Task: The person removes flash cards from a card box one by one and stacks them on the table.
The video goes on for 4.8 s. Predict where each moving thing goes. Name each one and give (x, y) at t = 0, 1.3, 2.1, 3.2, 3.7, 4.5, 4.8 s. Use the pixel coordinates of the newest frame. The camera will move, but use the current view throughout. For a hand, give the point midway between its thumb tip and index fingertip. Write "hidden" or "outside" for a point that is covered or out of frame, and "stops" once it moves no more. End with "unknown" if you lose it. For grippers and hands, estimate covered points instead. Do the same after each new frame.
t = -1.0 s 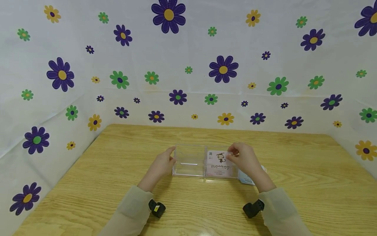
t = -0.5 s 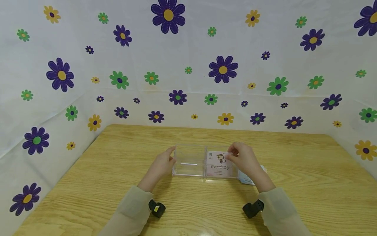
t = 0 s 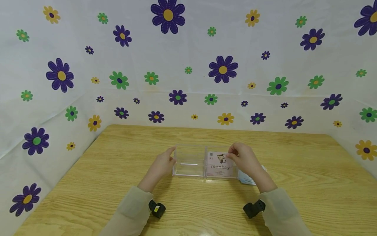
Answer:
pink monkey flash card: (219, 165) (223, 160) (224, 157) (238, 149) (245, 150) (254, 156) (256, 158)
right hand: (219, 152) (221, 148) (222, 145) (239, 138) (246, 140) (253, 142) (254, 145)

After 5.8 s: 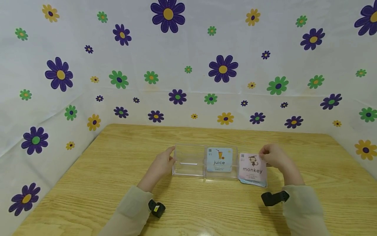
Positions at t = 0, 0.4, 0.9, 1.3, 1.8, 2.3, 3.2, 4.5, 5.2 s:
pink monkey flash card: (253, 167) (253, 169) (253, 169) (253, 170) (252, 171) (252, 172) (253, 172) (251, 175) (251, 175)
right hand: (249, 154) (250, 157) (250, 158) (249, 159) (250, 160) (251, 161) (252, 162) (251, 158) (241, 145)

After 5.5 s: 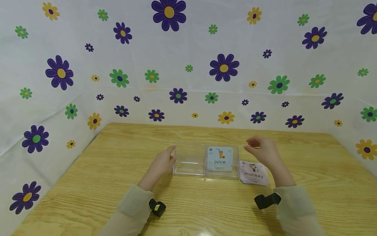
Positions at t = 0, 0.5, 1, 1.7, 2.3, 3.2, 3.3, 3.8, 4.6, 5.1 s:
blue juice flash card: (220, 159) (220, 159) (220, 159) (221, 161) (222, 162) (225, 158) (224, 158) (225, 156) (229, 152) (240, 151)
right hand: (237, 143) (226, 143) (220, 147) (219, 152) (220, 151) (222, 148) (222, 148) (225, 144) (231, 140) (241, 139)

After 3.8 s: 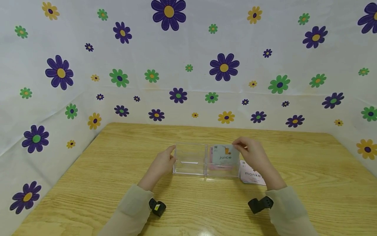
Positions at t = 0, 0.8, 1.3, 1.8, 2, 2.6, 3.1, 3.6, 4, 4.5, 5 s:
blue juice flash card: (226, 155) (229, 151) (240, 151) (252, 153) (254, 154) (255, 164) (254, 168) (254, 169) stops
right hand: (225, 144) (231, 140) (241, 139) (252, 140) (253, 141) (252, 149) (250, 154) (250, 156) stops

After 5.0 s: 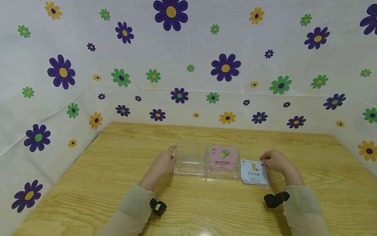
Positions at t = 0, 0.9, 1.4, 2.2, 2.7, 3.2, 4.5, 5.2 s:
pink eraser flash card: (223, 159) (223, 159) (223, 159) (222, 161) (222, 161) (225, 158) (258, 153) (257, 164)
right hand: (252, 158) (251, 155) (241, 147) (223, 149) (224, 151) (226, 147) (257, 138) (254, 149)

